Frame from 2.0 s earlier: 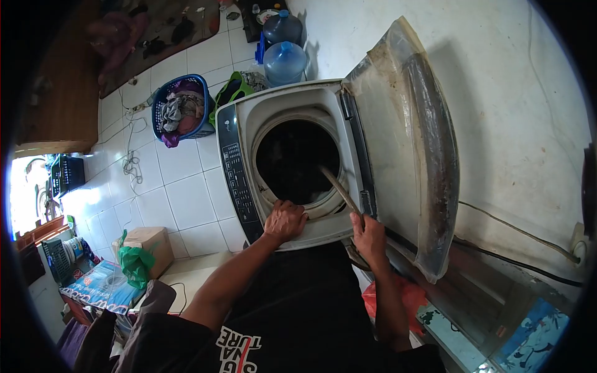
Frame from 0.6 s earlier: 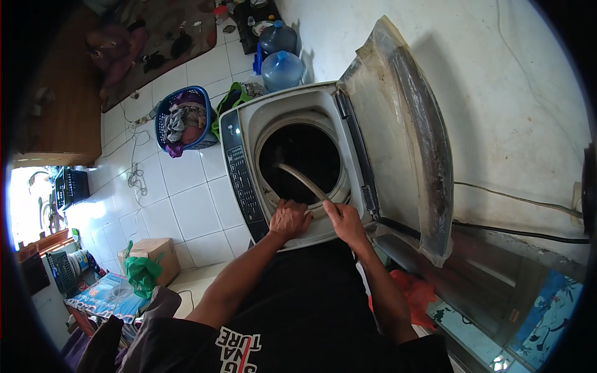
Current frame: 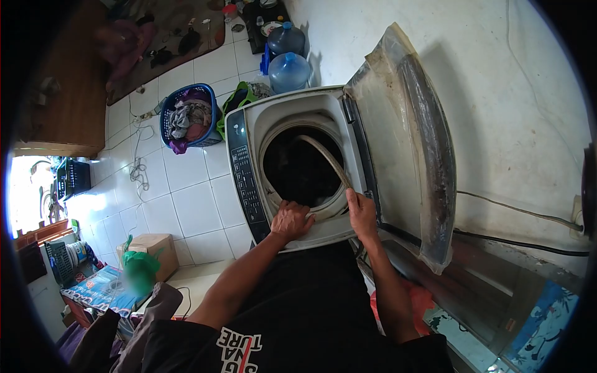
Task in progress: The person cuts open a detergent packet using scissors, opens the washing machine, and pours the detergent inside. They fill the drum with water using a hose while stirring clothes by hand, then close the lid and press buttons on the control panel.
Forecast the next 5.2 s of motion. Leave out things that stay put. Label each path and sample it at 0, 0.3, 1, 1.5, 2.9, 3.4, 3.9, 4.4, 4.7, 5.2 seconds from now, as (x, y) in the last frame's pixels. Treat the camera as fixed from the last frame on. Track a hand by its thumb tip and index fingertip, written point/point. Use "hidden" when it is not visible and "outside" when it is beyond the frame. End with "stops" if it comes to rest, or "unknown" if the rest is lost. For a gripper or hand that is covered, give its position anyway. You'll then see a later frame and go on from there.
beige water hose: (333, 162) (325, 162) (334, 189) (335, 177) (339, 190) (331, 195) (308, 204) (305, 208) (314, 207) (314, 208)
left hand: (313, 214)/(306, 211) (312, 214)/(306, 210) (313, 215)/(306, 211) (312, 215)/(305, 211) (306, 156)/(308, 155) (309, 158)/(315, 159) (306, 164)/(314, 171) (308, 174)/(319, 184) (315, 182)/(325, 192) (315, 179)/(324, 188)
right hand: (348, 188)/(351, 205) (342, 188)/(346, 205) (346, 204)/(351, 218) (347, 202)/(351, 213) (354, 220)/(358, 231) (336, 219)/(340, 231) (311, 211)/(309, 224) (323, 156)/(314, 155) (319, 155)/(317, 155) (321, 151)/(314, 154)

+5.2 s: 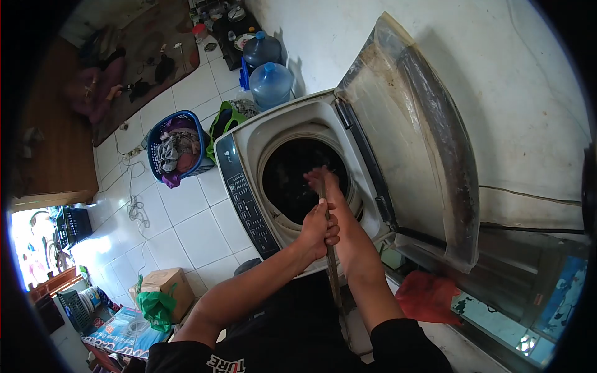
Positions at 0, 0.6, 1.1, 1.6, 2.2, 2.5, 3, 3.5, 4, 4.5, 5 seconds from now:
beige water hose: (327, 228) (328, 226) (330, 216) (330, 202) (328, 194) (329, 193) (335, 201) (340, 204) (334, 212) (330, 208) (329, 204)
left hand: (322, 197)/(334, 205) (316, 186)/(327, 193) (319, 171)/(329, 177) (303, 169)/(301, 174) (316, 184)/(318, 175) (306, 192)/(311, 180) (306, 151)/(309, 146) (334, 197)/(343, 187) (297, 205)/(300, 200) (305, 192)/(304, 182) (311, 182)/(308, 170)
right hand: (321, 162)/(314, 167) (342, 189)/(331, 193) (336, 223)/(332, 225) (335, 217)/(333, 221) (329, 213)/(328, 217) (331, 215)/(327, 219) (336, 226)/(332, 232) (341, 228)/(337, 232) (336, 236)/(334, 240) (335, 235)/(331, 238) (334, 232)/(331, 236)

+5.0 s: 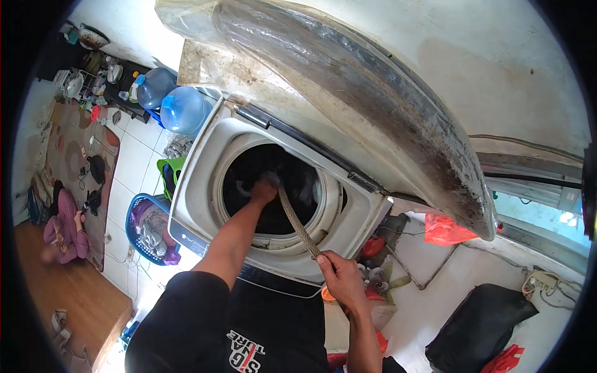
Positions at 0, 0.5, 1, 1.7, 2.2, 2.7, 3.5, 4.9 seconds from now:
beige water hose: (299, 228) (289, 234) (297, 231) (308, 228) (304, 223) (301, 225) (291, 244) (287, 255)
left hand: (279, 182)/(268, 170) (278, 191)/(252, 174) (261, 181)/(253, 179) (257, 182)/(239, 174) (268, 191)/(266, 169) (254, 182)/(243, 167) (267, 190)/(272, 177) (269, 171)/(273, 172)
right hand: (320, 256)/(322, 257) (316, 264)/(317, 264) (320, 261)/(321, 261) (332, 258)/(331, 257) (328, 253)/(328, 253) (324, 254)/(324, 254) (321, 276)/(322, 275) (317, 288)/(318, 285)

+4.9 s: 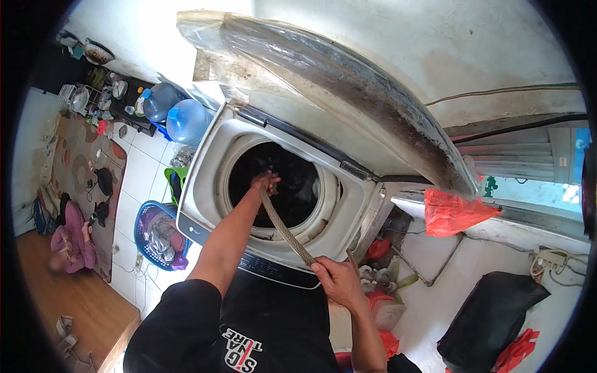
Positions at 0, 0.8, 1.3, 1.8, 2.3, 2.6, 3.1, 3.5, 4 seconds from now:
beige water hose: (285, 234) (283, 241) (326, 243) (300, 236) (278, 243) (281, 242) (288, 245) (286, 241) hidden
left hand: (270, 172)/(274, 172) (255, 169)/(261, 166) (258, 188)/(266, 186) (258, 188)/(277, 195) (266, 201)/(275, 205) (276, 210)/(285, 214) (282, 219)/(293, 220) (281, 217)/(290, 220) unknown
right hand: (315, 264)/(316, 264) (318, 264)/(320, 267) (345, 258)/(347, 261) (321, 255)/(322, 256) (288, 223)/(280, 232) (287, 169)/(275, 171) (277, 171)/(278, 170) (280, 166)/(272, 174) (281, 173)/(272, 177)

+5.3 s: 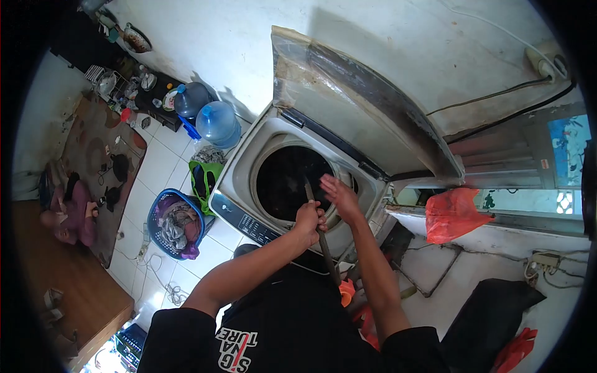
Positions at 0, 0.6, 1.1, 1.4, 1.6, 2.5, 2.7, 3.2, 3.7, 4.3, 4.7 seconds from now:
beige water hose: (318, 226) (315, 224) (316, 224) (317, 223) (318, 224) (327, 208) (321, 216) (323, 231) (341, 216) (338, 212) (333, 217)
left hand: (312, 198)/(319, 202) (309, 196)/(315, 200) (308, 193)/(314, 197) (307, 190)/(313, 194) (308, 190)/(315, 193) (283, 188)/(286, 191) (283, 179)/(286, 178) (285, 186)/(289, 187) (290, 181)/(292, 182) (300, 192)/(292, 189) (295, 187)/(288, 185)
right hand: (333, 178)/(325, 175) (327, 183)/(324, 182) (334, 210)/(330, 207) (326, 233)/(323, 240) (323, 238)/(324, 241) (342, 235)/(344, 240) (340, 239)/(343, 246) (343, 250)/(346, 257) (352, 236)/(356, 246) (350, 236)/(355, 245) (347, 240)/(351, 249)

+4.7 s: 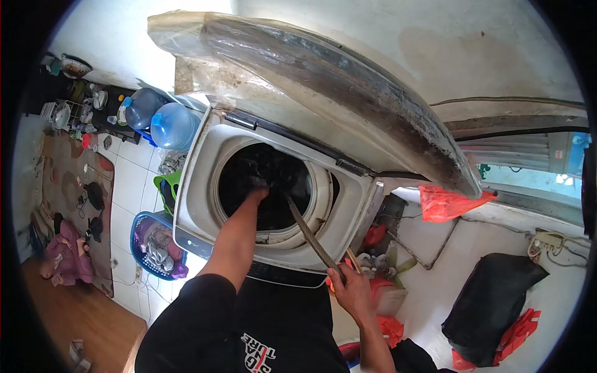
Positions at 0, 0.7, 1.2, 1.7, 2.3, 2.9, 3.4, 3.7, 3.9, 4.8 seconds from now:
beige water hose: (312, 239) (311, 242) (315, 252) (323, 258) (300, 263) (296, 255) (300, 237) (273, 243) (269, 253) (263, 250)
left hand: (268, 188)/(260, 184) (282, 207)/(277, 194) (267, 193)/(259, 183) (271, 195)/(265, 187) (260, 180)/(264, 181) (251, 180)/(259, 175) (268, 194)/(275, 194) (259, 206)/(268, 208) (252, 211)/(259, 214) (246, 218)/(255, 218)
right hand: (331, 268)/(339, 273) (331, 268)/(339, 270) (338, 281)/(343, 281) (345, 288)/(352, 292) (328, 292)/(337, 292) (321, 283)/(328, 285) (313, 260)/(316, 258) (283, 260)/(288, 258) (287, 254)/(289, 253) (268, 225)/(262, 208)

